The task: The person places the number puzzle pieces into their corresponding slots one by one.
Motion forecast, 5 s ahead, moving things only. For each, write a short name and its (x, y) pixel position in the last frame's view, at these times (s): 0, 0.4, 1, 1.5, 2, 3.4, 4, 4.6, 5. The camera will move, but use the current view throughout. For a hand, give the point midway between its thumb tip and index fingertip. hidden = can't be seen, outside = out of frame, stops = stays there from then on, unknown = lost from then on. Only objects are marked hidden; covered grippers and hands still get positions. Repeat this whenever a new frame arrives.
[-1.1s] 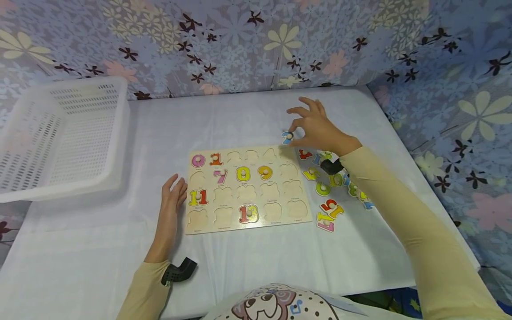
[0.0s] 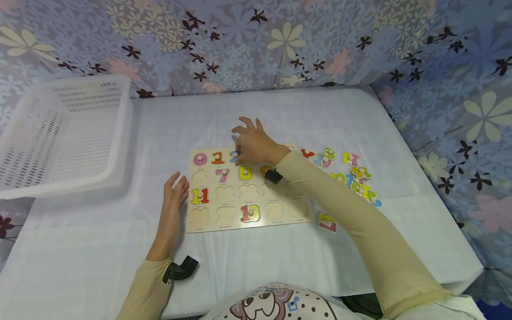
yellow-green number 19 piece: (338, 178) (338, 178) (338, 178) (338, 178) (339, 177) (248, 191) (239, 195) (276, 211) (275, 210)
right hand: (244, 160) (261, 152) (343, 170) (350, 180) (346, 179) (257, 193) (249, 197) (284, 213) (282, 212)

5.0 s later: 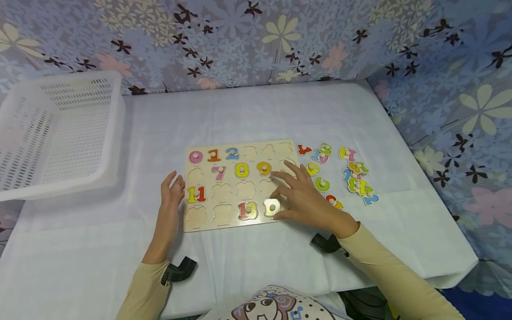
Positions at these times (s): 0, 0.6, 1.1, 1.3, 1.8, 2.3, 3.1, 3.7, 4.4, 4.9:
pink-yellow number 14 piece: (347, 154) (347, 154) (347, 154) (347, 154) (347, 154) (348, 153) (357, 157) (358, 150) (260, 178) (262, 185)
right hand: (280, 209) (285, 206) (345, 180) (366, 175) (367, 167) (354, 154) (366, 154) (365, 156) (271, 183) (271, 189)

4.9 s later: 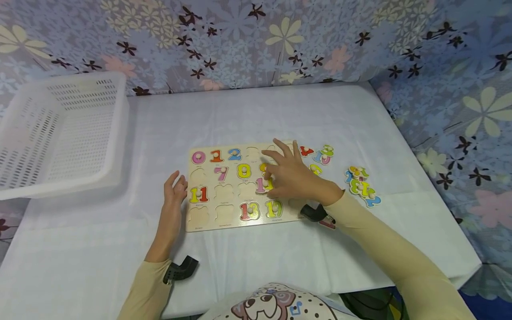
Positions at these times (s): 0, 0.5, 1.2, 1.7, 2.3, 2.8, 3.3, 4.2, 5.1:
green number 6 piece: (325, 186) (325, 186) (325, 186) (325, 186) (325, 186) (325, 186) (325, 185) (212, 178) (196, 174)
right hand: (273, 190) (280, 191) (345, 178) (388, 190) (346, 201) (336, 190) (331, 186) (223, 180) (203, 174)

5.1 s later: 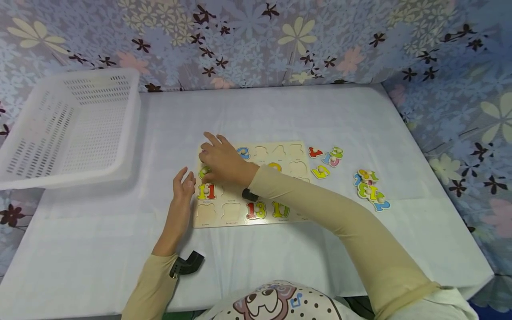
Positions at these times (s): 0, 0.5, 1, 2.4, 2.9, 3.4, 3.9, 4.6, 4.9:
green number 3 piece: (337, 152) (337, 152) (337, 152) (338, 152) (337, 151) (326, 139) (262, 153) stops
right hand: (211, 172) (216, 174) (279, 185) (345, 155) (345, 155) (333, 143) (272, 154) (271, 155) (299, 164)

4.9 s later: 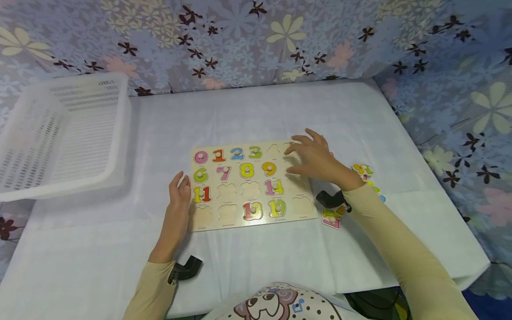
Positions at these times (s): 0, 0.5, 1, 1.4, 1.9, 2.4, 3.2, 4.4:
blue-pink number 10 piece: (326, 156) (326, 156) (326, 156) (326, 156) (328, 155) (311, 173) (294, 167) (294, 166)
right hand: (293, 163) (354, 171) (366, 170) (331, 162) (332, 156) (314, 173) (297, 168) (357, 167)

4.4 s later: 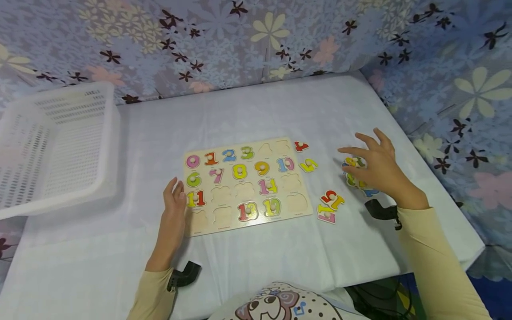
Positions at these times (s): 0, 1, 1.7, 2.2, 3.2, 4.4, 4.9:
yellow number 5 piece: (308, 165) (308, 165) (322, 165) (325, 168) (305, 148) (282, 146) (282, 146)
right hand: (347, 161) (330, 166) (328, 167) (332, 167) (313, 150) (318, 158) (377, 168)

